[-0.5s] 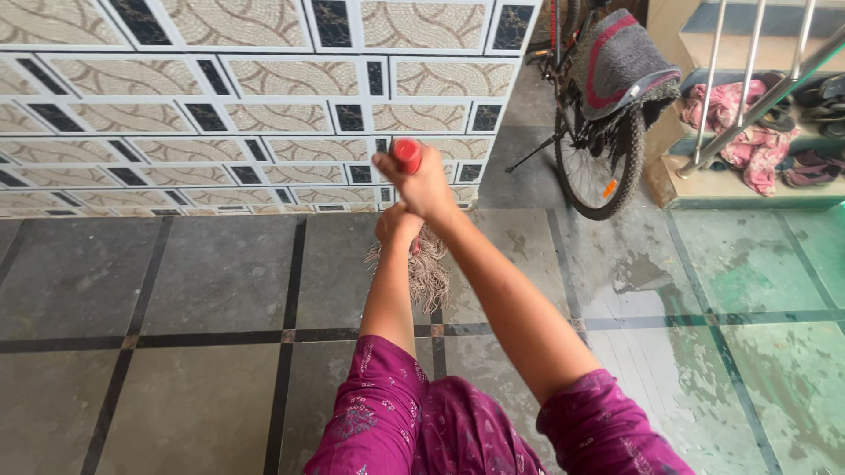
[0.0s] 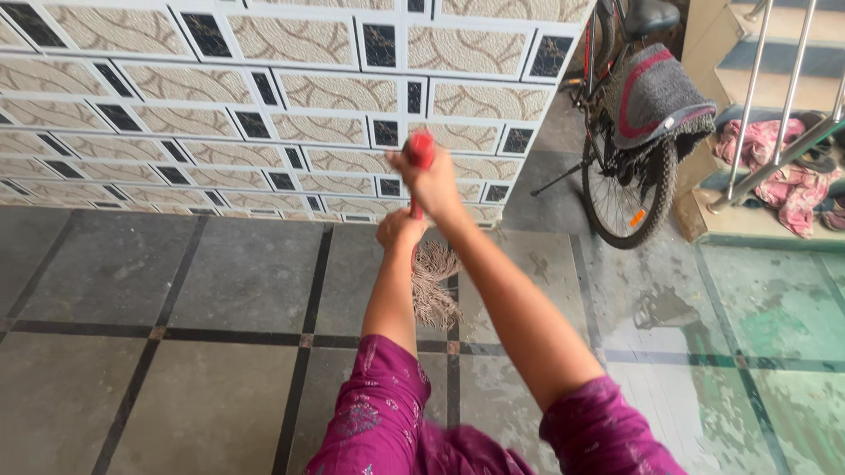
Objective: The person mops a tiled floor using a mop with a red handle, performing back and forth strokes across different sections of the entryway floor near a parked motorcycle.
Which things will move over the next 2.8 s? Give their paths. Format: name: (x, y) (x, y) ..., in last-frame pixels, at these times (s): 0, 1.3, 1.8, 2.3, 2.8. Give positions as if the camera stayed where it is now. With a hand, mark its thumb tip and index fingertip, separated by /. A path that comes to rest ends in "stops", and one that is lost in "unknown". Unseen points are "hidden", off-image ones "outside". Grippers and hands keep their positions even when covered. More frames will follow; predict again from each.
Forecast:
red-handled string mop: (417, 231) (375, 227) (361, 226) (328, 253) (337, 207)
left hand: (425, 224)/(417, 218) (381, 231)/(373, 230) (369, 228)/(361, 226) (334, 228)/(326, 227) (356, 218)/(345, 222)
right hand: (387, 153)/(406, 168) (340, 188)/(363, 196) (320, 187)/(351, 192) (282, 253)/(303, 248) (303, 144)/(333, 150)

